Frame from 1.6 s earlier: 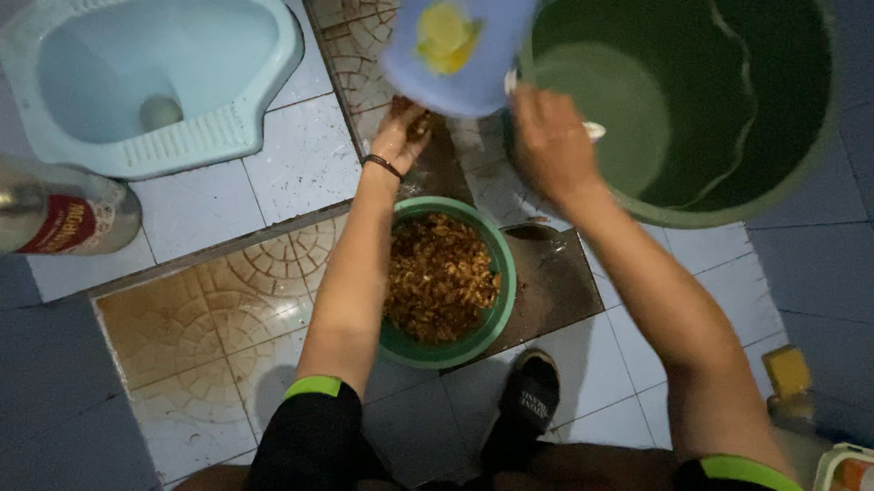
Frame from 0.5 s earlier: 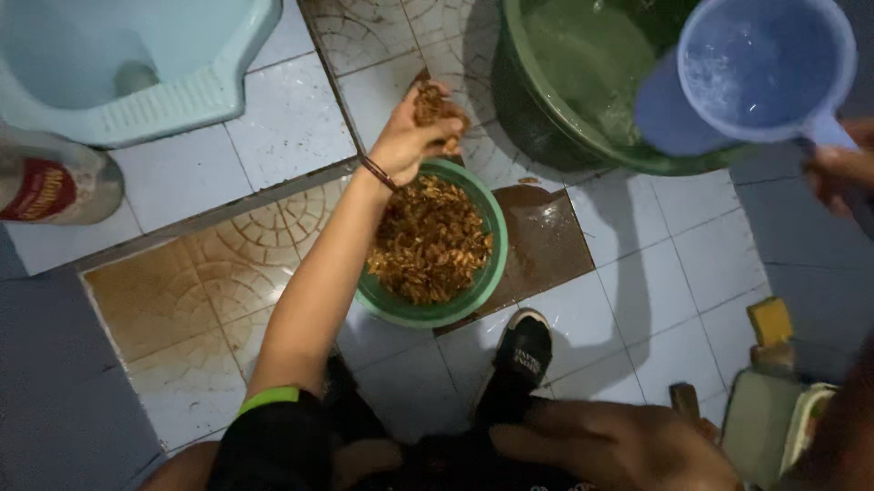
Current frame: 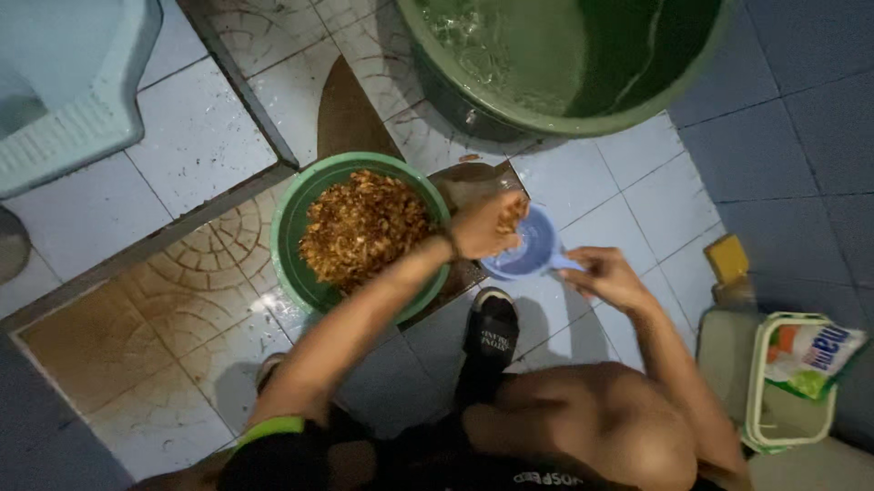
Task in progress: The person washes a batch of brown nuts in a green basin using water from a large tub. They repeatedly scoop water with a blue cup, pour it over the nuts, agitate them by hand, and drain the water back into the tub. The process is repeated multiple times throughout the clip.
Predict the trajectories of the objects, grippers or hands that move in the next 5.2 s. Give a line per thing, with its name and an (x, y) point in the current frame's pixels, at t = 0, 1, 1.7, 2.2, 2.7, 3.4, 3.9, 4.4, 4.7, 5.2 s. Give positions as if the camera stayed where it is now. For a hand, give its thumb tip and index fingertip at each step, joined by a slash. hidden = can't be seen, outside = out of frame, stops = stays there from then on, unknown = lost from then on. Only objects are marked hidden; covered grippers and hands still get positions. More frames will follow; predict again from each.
blue plastic scoop with handle: (523, 243) (487, 197) stops
handful of brown nuts: hidden hidden hidden hidden (356, 199) (325, 192) (313, 182) (312, 175) (319, 173) (375, 171)
left hand: (521, 237)/(525, 214) (330, 172)/(316, 162) (376, 220)/(343, 183) (377, 221)/(346, 184) (375, 216)/(349, 182) (342, 197)/(317, 173) (327, 188)/(308, 164) (319, 183)/(298, 152) (330, 186)/(309, 151) (383, 186)/(367, 151)
right hand: (564, 274)/(562, 263) (466, 208)/(458, 201) (467, 210)/(473, 202) (482, 211)/(479, 203) (472, 219)/(467, 207) (469, 215)/(473, 210) (469, 218)/(444, 193) (479, 221)/(475, 211) (478, 223)/(474, 223) (398, 177)/(398, 155)

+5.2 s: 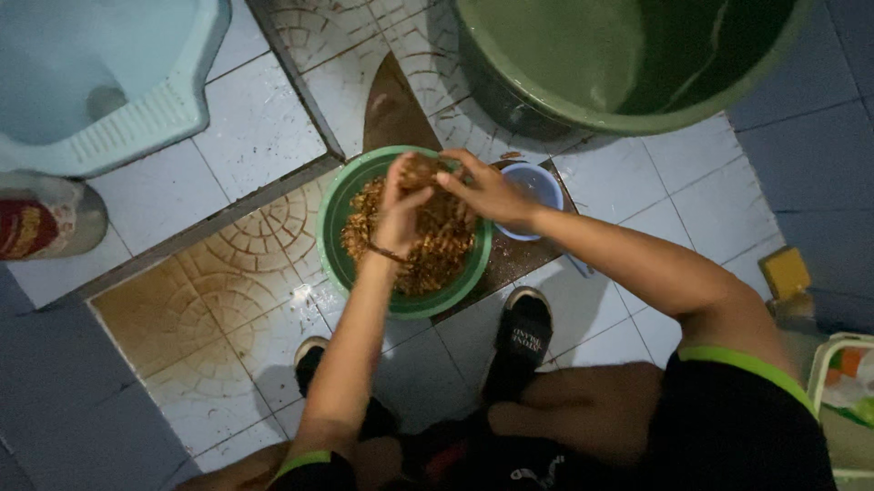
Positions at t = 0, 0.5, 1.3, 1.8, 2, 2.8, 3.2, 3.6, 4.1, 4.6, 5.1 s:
handful of brown nuts: (421, 173) (429, 190) (425, 184) (531, 213) (528, 201) (521, 198) (526, 201) (534, 205) (521, 189) (531, 196) hidden
left hand: (426, 189)/(413, 153) (411, 184)/(426, 181) (420, 179)/(421, 173) (512, 188)/(517, 190) (543, 197)/(522, 186) (526, 199)/(519, 188) (538, 195)/(530, 193) (527, 191)/(522, 190) (537, 193)/(518, 177) (514, 183)/(525, 197) (523, 194)/(521, 190)
right hand: (445, 181)/(443, 159) (443, 181)/(441, 188) (442, 177)/(445, 180) (547, 193)/(537, 194) (544, 200)/(535, 197) (541, 181)/(530, 189) (541, 204)/(547, 191) (541, 192)/(537, 191) (552, 226)/(546, 184) (535, 202)/(544, 192) (543, 211)/(538, 197)

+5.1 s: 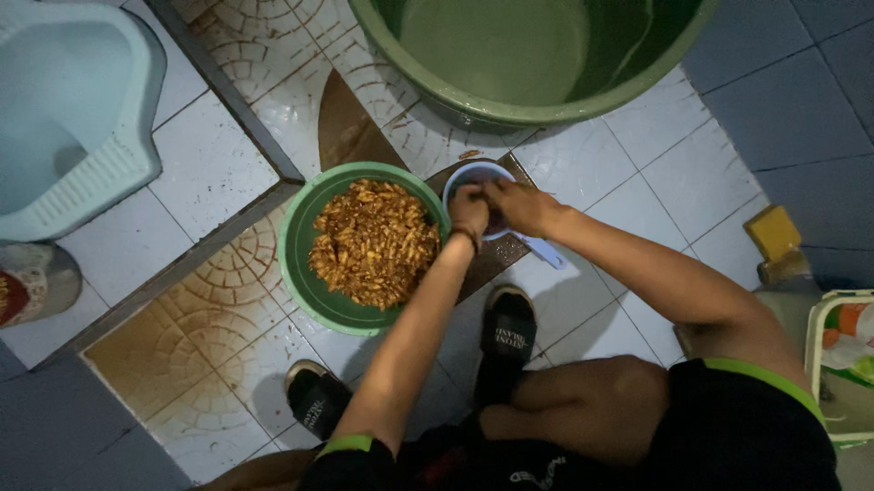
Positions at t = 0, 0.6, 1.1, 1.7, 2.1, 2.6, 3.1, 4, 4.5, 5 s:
blue plastic scoop with handle: (482, 200) (482, 200) (482, 200) (485, 211) (484, 218) stops
left hand: (482, 191)/(480, 187) (493, 215)/(486, 200) (471, 216)/(469, 212) (466, 164)/(471, 151) (455, 164)/(452, 160) (459, 157)/(454, 154) (463, 217)/(462, 211) (361, 228)/(306, 206) (351, 218)/(326, 205) (342, 224)/(311, 206)
right hand: (494, 209)/(487, 196) (496, 223)/(489, 190) (478, 234)/(467, 211) (471, 234)/(460, 224) (472, 225)/(471, 222) (484, 231)/(459, 218) (483, 225)/(454, 201) (481, 241)/(460, 207) (498, 236)/(483, 220) (473, 231)/(477, 226)

